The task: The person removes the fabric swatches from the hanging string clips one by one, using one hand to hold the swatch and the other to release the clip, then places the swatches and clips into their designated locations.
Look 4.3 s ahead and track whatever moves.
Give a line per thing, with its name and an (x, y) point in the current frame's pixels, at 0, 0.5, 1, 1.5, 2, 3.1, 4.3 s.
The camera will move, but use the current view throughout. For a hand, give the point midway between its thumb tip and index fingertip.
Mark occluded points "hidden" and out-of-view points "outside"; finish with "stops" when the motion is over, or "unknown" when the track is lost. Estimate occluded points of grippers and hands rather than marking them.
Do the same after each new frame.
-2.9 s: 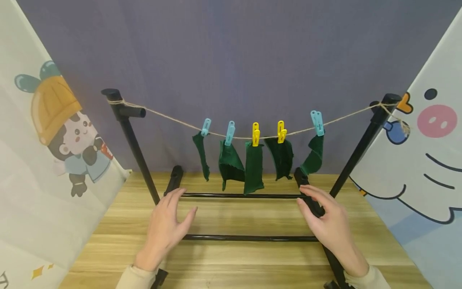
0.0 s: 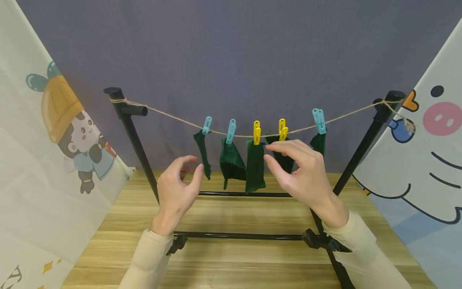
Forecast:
left hand: (200, 164) (196, 152) (197, 143) (202, 138) (202, 139) stops
right hand: (269, 154) (261, 142) (239, 128) (218, 124) (208, 122) (207, 123) (212, 119)

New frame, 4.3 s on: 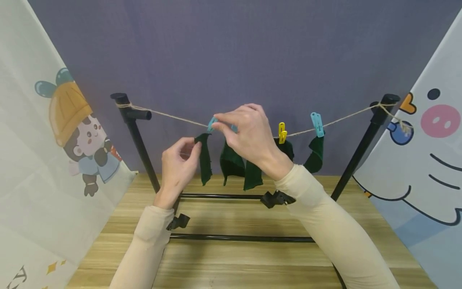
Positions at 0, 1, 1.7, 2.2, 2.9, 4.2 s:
narrow green fabric swatch: (205, 159) (202, 163) (200, 166) (200, 167) (198, 169) (195, 185)
light blue clothespin: (212, 124) (215, 123) (218, 123) (222, 121) (227, 127) (246, 155)
left hand: (201, 144) (198, 148) (197, 151) (196, 153) (195, 155) (193, 171)
right hand: (213, 122) (217, 120) (222, 120) (227, 117) (236, 125) (254, 158)

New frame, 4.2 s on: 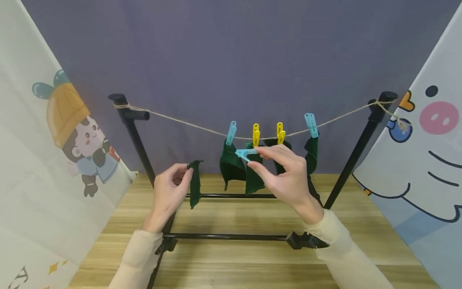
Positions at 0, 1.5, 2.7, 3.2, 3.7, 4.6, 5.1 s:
narrow green fabric swatch: (195, 185) (193, 222) (182, 251) (181, 255) stops
light blue clothespin: (245, 154) (272, 196) (296, 227) (302, 245) (300, 250) stops
left hand: (193, 171) (193, 205) (184, 238) (184, 251) (182, 254) (183, 252) (182, 249)
right hand: (253, 157) (282, 198) (305, 227) (307, 250) (310, 260) (309, 259) (306, 254)

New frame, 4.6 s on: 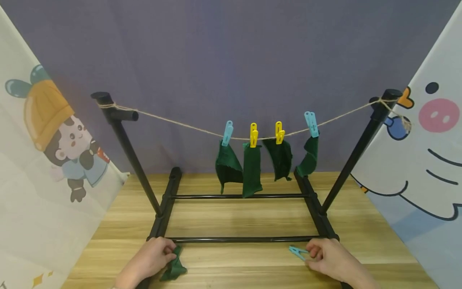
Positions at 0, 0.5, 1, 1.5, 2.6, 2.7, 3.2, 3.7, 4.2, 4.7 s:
left hand: (178, 258) (177, 255) (179, 243) (184, 236) (196, 225) (197, 224) (202, 219) (212, 210) (217, 198) (220, 192)
right hand: (308, 261) (305, 256) (297, 243) (295, 237) (284, 221) (283, 220) (279, 212) (273, 200) (270, 186) (264, 177)

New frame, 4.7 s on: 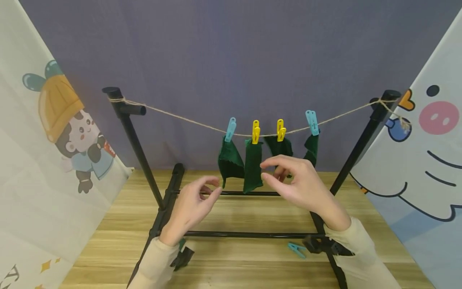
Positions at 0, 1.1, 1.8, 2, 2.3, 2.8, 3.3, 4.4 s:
left hand: (222, 187) (221, 165) (224, 156) (225, 155) (227, 155) (225, 156) stops
right hand: (265, 173) (254, 139) (239, 122) (235, 123) (233, 121) (231, 122) (231, 125) (238, 119)

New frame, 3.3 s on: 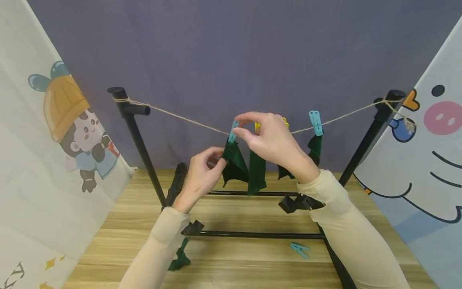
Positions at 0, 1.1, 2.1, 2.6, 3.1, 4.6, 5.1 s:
wide green fabric swatch: (235, 164) (232, 165) (228, 169) (228, 170) (229, 175) (222, 181) (220, 185)
light blue clothespin: (233, 132) (239, 127) (245, 123) (248, 117) (249, 124) (251, 139) (254, 146)
left hand: (228, 156) (227, 157) (223, 162) (222, 164) (222, 168) (218, 175) (215, 179)
right hand: (235, 125) (242, 119) (250, 117) (253, 116) (254, 123) (260, 142) (265, 149)

